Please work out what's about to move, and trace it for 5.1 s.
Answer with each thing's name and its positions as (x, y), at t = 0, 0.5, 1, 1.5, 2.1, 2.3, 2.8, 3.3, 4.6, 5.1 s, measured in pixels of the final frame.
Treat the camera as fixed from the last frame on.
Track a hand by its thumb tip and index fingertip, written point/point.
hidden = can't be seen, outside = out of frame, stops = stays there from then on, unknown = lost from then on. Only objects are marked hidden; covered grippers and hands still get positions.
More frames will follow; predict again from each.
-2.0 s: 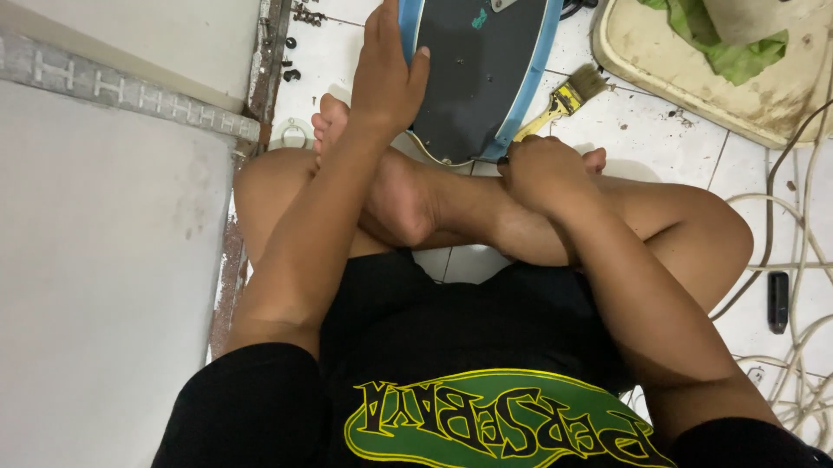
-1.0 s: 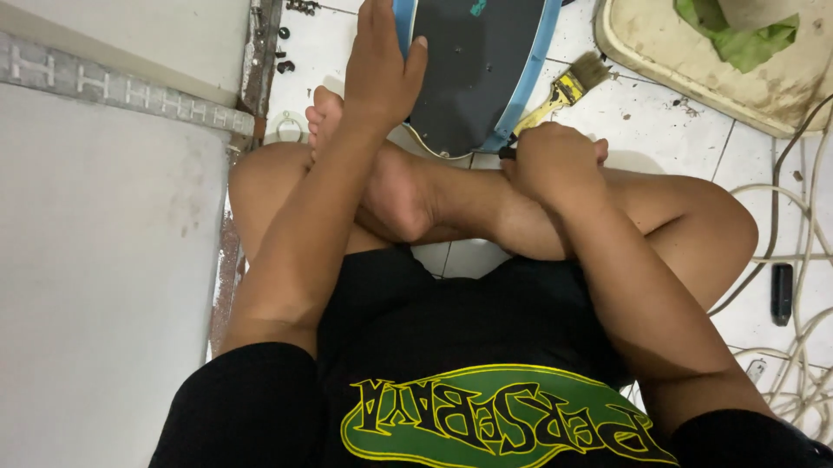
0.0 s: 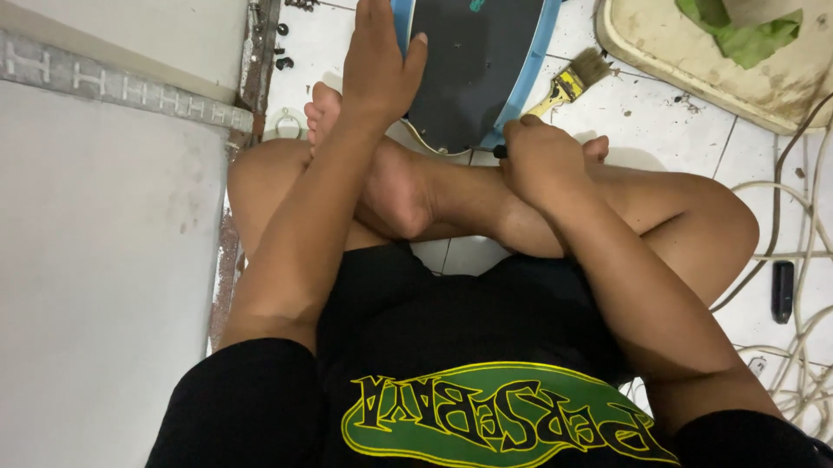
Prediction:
left hand: (419, 40)/outside (419, 37)/outside (418, 39)/outside (402, 35)/outside (407, 34)/outside (406, 33)/outside (408, 33)/outside (408, 34)/outside (411, 36)/outside (418, 45)/outside
right hand: (510, 161)/(517, 142) (513, 152)/(514, 137) (504, 163)/(514, 145) (500, 139)/(508, 128) (502, 148)/(523, 161) (525, 155)/(522, 144) (513, 147)/(525, 150) (502, 151)/(523, 161) (510, 158)/(513, 135) (522, 166)/(522, 143)

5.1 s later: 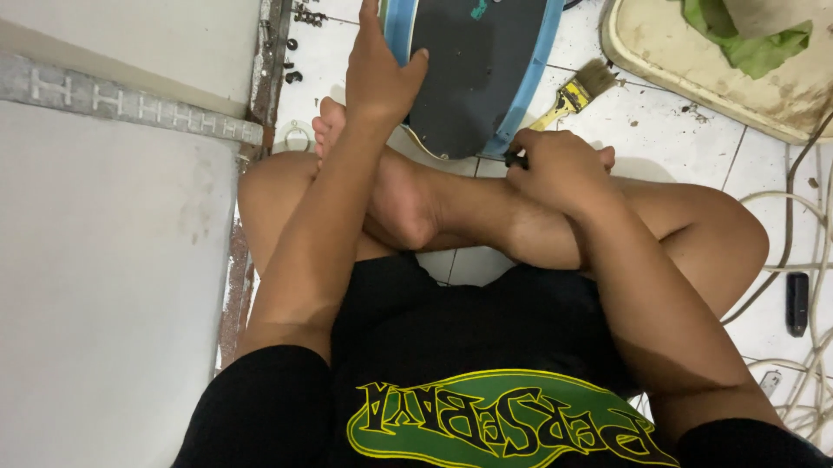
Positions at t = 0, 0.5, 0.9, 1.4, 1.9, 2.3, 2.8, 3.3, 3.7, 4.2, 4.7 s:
black-handled screwdriver: (512, 159) (541, 122) (588, 96) (639, 107) (758, 59) (738, 63) (660, 91) (557, 119) (667, 96) (752, 146) (704, 101)
yellow-handled paintbrush: (570, 99) (570, 99) (570, 99) (570, 99) (570, 99) (570, 99) (570, 99) (586, 112) (676, 88) (766, 123) (699, 107)
left hand: (418, 56)/outside (420, 61)/outside (449, 82)/(435, 23) (518, 191)/(507, 190) (498, 184)/(500, 172) (495, 181)/(497, 176) (503, 187)/(501, 180) (500, 175)/(493, 162) (504, 168)/(501, 161) stops
right hand: (521, 172)/(521, 150) (556, 141)/(551, 117) (609, 120)/(604, 89) (663, 133)/(653, 101) (774, 91)/(785, 54) (750, 90)/(761, 57) (667, 117)/(660, 90) (572, 138)/(568, 134) (667, 120)/(666, 84) (764, 146)/(774, 124) (690, 117)/(708, 98)

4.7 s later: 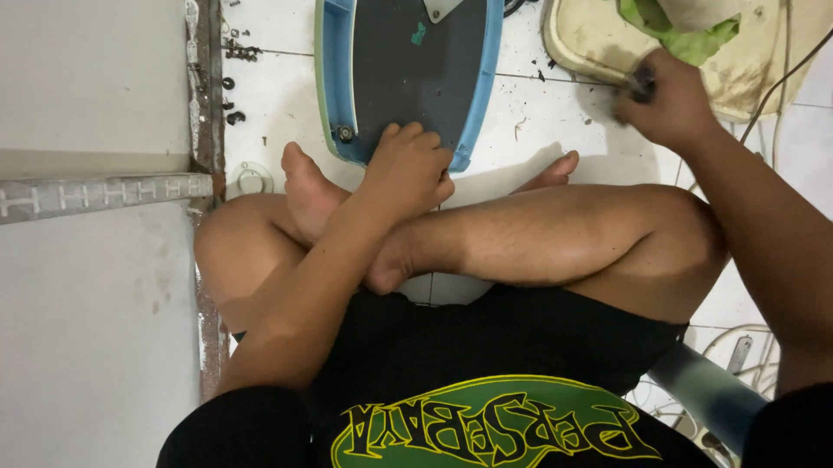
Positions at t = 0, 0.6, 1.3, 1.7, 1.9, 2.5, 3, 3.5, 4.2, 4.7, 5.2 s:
black-handled screwdriver: (638, 86) (608, 42) (559, 60) outside (593, 92) (555, 64) outside (674, 12) (592, 59) (638, 8) (550, 116)
yellow-handled paintbrush: (630, 95) (561, 85) (521, 103) (604, 26) (600, 128) (529, 103) outside (633, 22) (553, 84) (577, 1) (597, 139)
left hand: (444, 175)/(438, 170) (439, 174)/(433, 171) (433, 177)/(429, 170) (434, 177)/(429, 172) (437, 176)/(429, 169) (434, 168)/(428, 164) (532, 160)/(535, 141) (526, 165)/(523, 160) (444, 204)/(435, 204) (437, 205)/(440, 192) (441, 195)/(431, 190)
right hand: (626, 103)/(641, 82) (583, 82)/(581, 73) (535, 85)/(534, 80) (627, 25)/(617, 19) (598, 116)/(601, 112) (544, 86)/(540, 80) outside (645, 26)/(641, 4) (565, 91)/(556, 74) (598, 0)/outside (571, 127)/(567, 121)

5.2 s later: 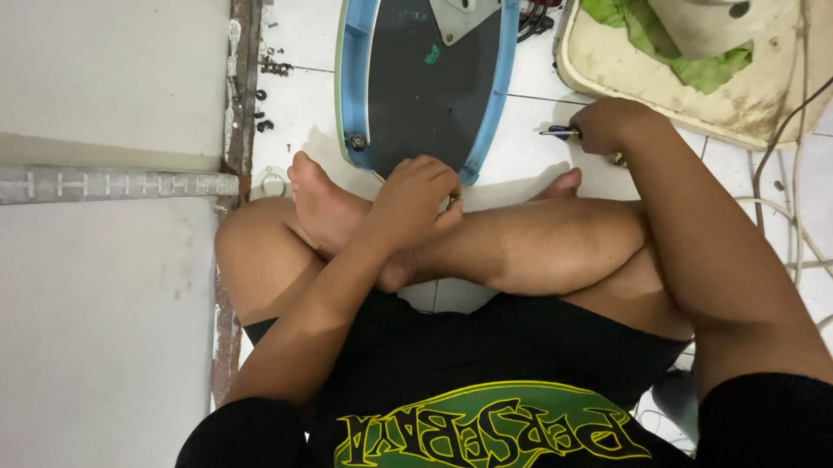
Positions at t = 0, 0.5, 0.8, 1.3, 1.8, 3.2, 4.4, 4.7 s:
black-handled screwdriver: (569, 133) (690, 46) (653, 60) (624, 78) (540, 64) (522, 63) (489, 62) (488, 60)
yellow-handled paintbrush: (616, 155) (654, 144) stops
left hand: (462, 201)/(452, 197) (545, 140)/(542, 134) (546, 113)/(543, 117) (481, 106)/(490, 92) (396, 163)/(394, 168) (400, 172)/(394, 174) (400, 164)/(393, 164) (394, 164)/(387, 159)
right hand: (590, 143)/(586, 138) (669, 61)/(680, 41) (641, 75)/(651, 58) (617, 94)/(623, 76) (531, 79)/(528, 51) (525, 73)/(530, 54) (495, 68)/(500, 51) (498, 65)/(508, 37)

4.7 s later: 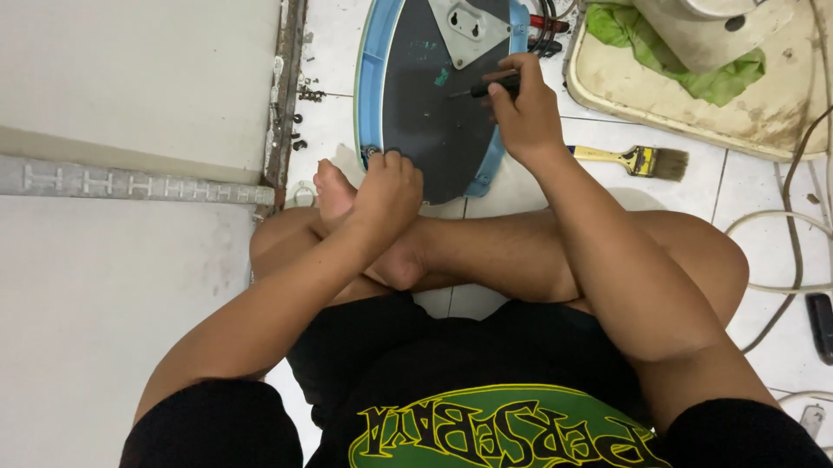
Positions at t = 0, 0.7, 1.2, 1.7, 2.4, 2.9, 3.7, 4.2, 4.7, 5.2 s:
black-handled screwdriver: (488, 87) (633, 18) (691, 22) (651, 15) (669, 19) (590, 60) (565, 155) (563, 160) (627, 108) (649, 94)
triangular grey metal bracket: (467, 27) (467, 27) (467, 27) (490, 35) (520, 30) (487, 94) (482, 125) (474, 137) (558, 41) (616, 13)
left hand: (408, 183)/(401, 179) (517, 165)/(516, 161) (542, 146)/(551, 137) (460, 74)/(478, 2) (483, 71)/(500, 24) (452, 138)/(475, 62) (460, 169)/(461, 158) (460, 170)/(454, 173) (488, 169)/(489, 159) (549, 143)/(551, 144)
right hand: (497, 91)/(505, 67) (635, 17)/outside outside (654, 15)/outside (659, 9)/outside (571, 81)/(569, 62) (520, 133)/(519, 128) (514, 146)/(511, 135) (591, 74)/(591, 59) (639, 40)/(647, 33)

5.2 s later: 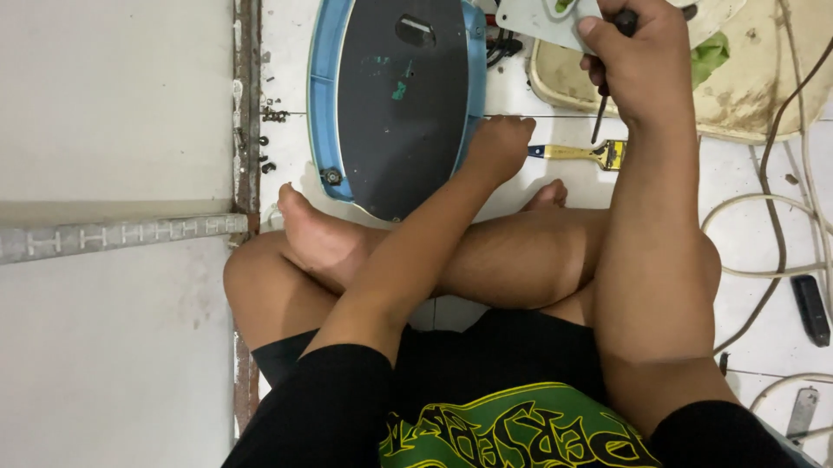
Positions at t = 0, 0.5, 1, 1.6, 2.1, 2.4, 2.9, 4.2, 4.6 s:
black-handled screwdriver: (605, 86) (596, 88) (574, 113) (530, 70) (511, 156) (438, 140) (501, 144) (475, 138) (466, 140)
triangular grey metal bracket: (552, 12) (540, 13) (480, 69) (361, 91) (289, 132) stops
left hand: (518, 136)/(520, 136) (513, 149)/(522, 138) (442, 142)/(435, 106) (366, 135)/(349, 122) (303, 159)/(282, 154) (306, 157)/(287, 150) (312, 157)/(299, 151) stops
right hand: (589, 29)/(596, 22) (574, 30)/(575, 22) (534, 86)/(526, 70) (497, 85)/(502, 73) (431, 145)/(438, 135) (427, 146)/(435, 140) (435, 144)/(435, 132) (404, 144)/(401, 121) (386, 140)/(394, 138)

